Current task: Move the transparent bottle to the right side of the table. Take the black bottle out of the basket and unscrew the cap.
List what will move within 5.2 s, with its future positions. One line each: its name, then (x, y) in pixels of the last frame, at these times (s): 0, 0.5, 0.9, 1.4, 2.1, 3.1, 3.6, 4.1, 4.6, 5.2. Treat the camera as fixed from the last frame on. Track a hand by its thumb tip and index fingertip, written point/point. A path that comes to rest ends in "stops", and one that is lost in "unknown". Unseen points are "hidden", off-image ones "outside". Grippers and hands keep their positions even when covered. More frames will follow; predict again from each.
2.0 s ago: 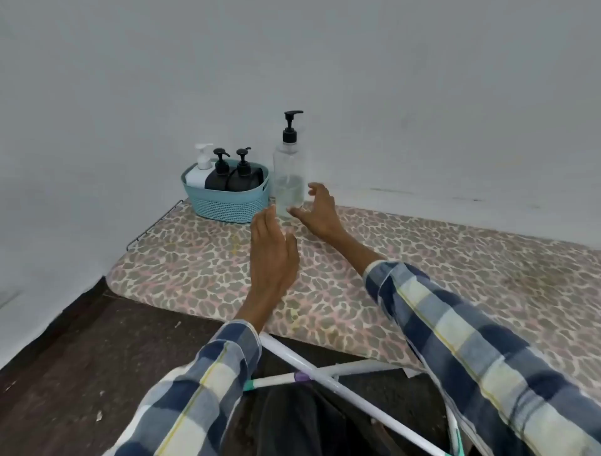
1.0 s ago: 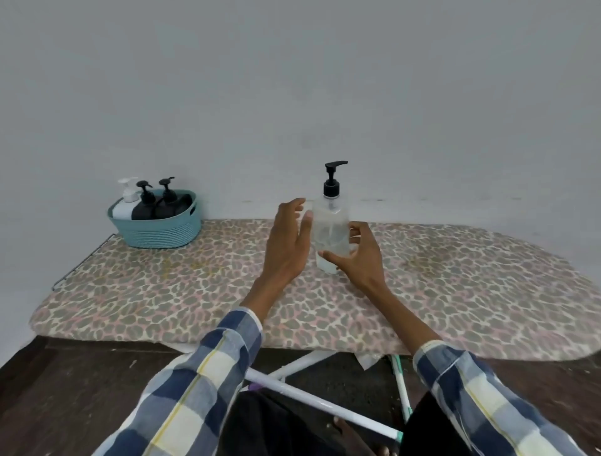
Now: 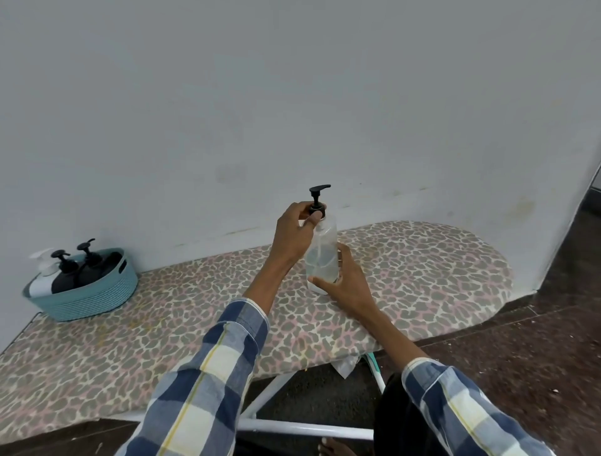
left hand: (315, 213)/(320, 208) (334, 211)/(319, 207) (334, 217)/(309, 212) (335, 217)/(308, 207) (323, 207)/(321, 204) (324, 203)/(314, 202) (299, 236)/(283, 228) (148, 273)/(149, 269) (78, 315)/(68, 309) (79, 315)/(73, 313)
right hand: (308, 276)/(329, 244) (309, 278)/(336, 247) (309, 279)/(335, 250) (309, 279)/(334, 250) (308, 278)/(334, 249) (307, 278)/(334, 250) (298, 281)/(326, 266) (170, 282)/(182, 269) (92, 271)/(110, 253) (86, 283)/(113, 264)

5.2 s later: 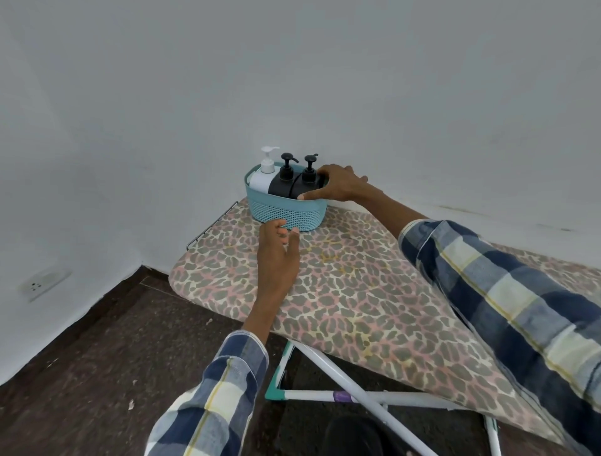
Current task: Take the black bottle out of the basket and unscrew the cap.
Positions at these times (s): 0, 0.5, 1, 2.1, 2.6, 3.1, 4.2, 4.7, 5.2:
black square bottle: (307, 188) (308, 181) (349, 156) (508, 310) (510, 311) stops
black pump cap with short tube: (309, 171) (312, 160) (370, 117) (504, 261) (506, 265) (513, 268) (515, 267) (518, 267) (522, 270)
left hand: (292, 227)/(283, 220) (292, 227)/(284, 222) (298, 229)/(292, 228) (513, 271)/(503, 261) (518, 274)/(492, 261) (516, 280)/(498, 259) (499, 272)/(506, 255) (514, 275)/(502, 254) (505, 276)/(504, 259)
right hand: (299, 196)/(318, 187) (300, 192)/(320, 179) (344, 156)/(362, 135) (485, 316)/(519, 259) (469, 325)/(514, 269) (477, 325)/(519, 270) stops

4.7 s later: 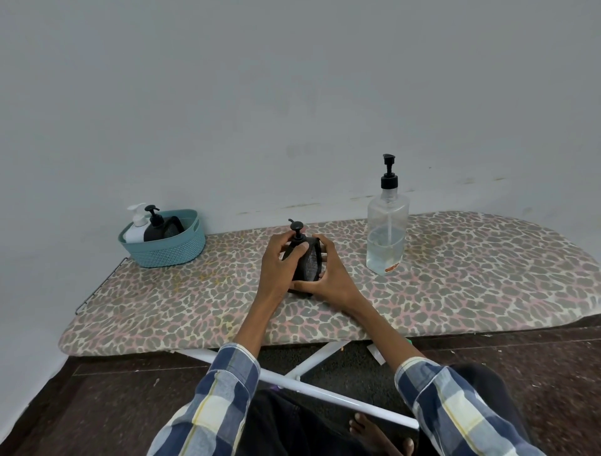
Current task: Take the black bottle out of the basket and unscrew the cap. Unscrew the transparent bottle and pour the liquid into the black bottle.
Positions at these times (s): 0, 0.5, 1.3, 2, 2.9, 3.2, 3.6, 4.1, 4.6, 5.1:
black pump cap with long tube: (389, 179) (389, 179) (389, 179) (389, 179) (389, 179) (389, 179) (389, 179) (394, 159) (467, 51) (429, 199)
black pump cap with short tube: (298, 236) (299, 237) (290, 221) (247, 253) (247, 269) (247, 274) stops
left hand: (304, 242)/(298, 230) (300, 244)/(298, 233) (294, 220)/(292, 221) (254, 247)/(246, 265) (266, 238)/(259, 234) (322, 225)/(324, 206) (408, 224)/(371, 203) (405, 217)/(372, 205) stops
right hand: (287, 284)/(314, 238) (288, 284)/(316, 236) (288, 283)/(315, 237) (286, 283)/(313, 235) (301, 261)/(323, 230) (358, 210)/(354, 215) (394, 184)/(416, 178) (390, 162)/(395, 162) (472, 47)/(466, 53) (435, 188)/(450, 210)

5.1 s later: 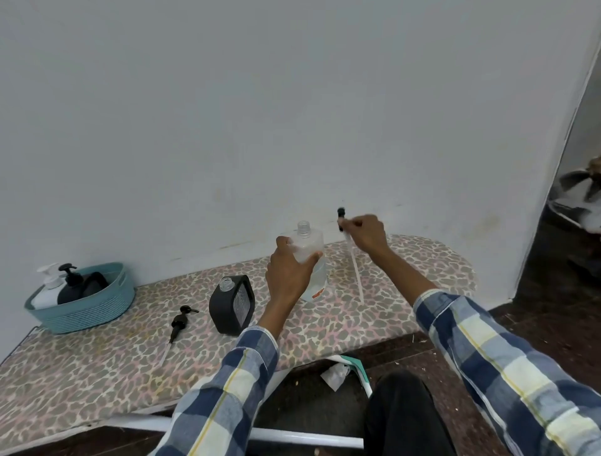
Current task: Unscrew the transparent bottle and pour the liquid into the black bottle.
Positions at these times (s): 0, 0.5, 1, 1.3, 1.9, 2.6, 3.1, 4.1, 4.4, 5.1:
transparent plastic bottle: (310, 260) (306, 265) (273, 268) (263, 266) (263, 284) (279, 288) (279, 288) (279, 283) stops
black pump cap with long tube: (344, 228) (327, 269) (327, 269) (327, 269) hidden hidden hidden hidden hidden hidden
left hand: (319, 251)/(292, 241) (311, 255)/(286, 246) (277, 250)/(253, 251) (268, 256)/(245, 251) (244, 307)/(216, 295) (234, 309)/(220, 304) stops
right hand: (340, 220)/(352, 237) (334, 254)/(346, 255) (271, 293)/(291, 243) (256, 299)/(279, 250) (262, 313)/(261, 261) (282, 318)/(271, 269) (283, 316)/(271, 266) (286, 310)/(269, 259) stops

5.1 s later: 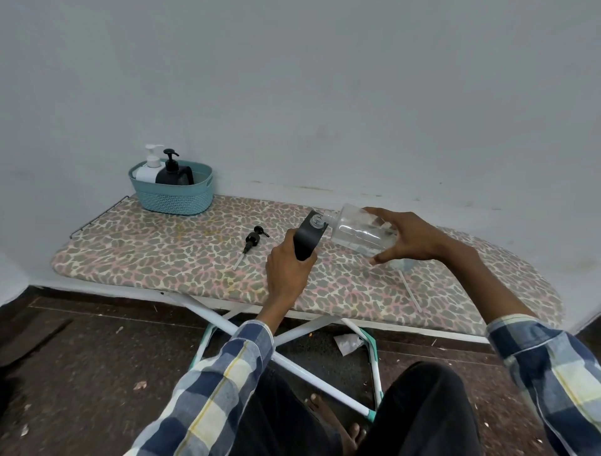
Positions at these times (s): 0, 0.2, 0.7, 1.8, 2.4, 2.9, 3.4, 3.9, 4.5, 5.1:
transparent plastic bottle: (367, 235) (367, 234) (364, 237) (372, 237) (375, 235) (374, 232) (376, 230) stops
left hand: (314, 248)/(302, 238) (315, 247)/(302, 237) (315, 243)/(297, 228) (304, 234)/(296, 209) stops
right hand: (370, 262)/(363, 208) (370, 262)/(363, 207) (364, 264)/(358, 216) (375, 263)/(366, 214) (378, 261)/(368, 212) (379, 257)/(365, 207) (380, 252)/(366, 203) stops

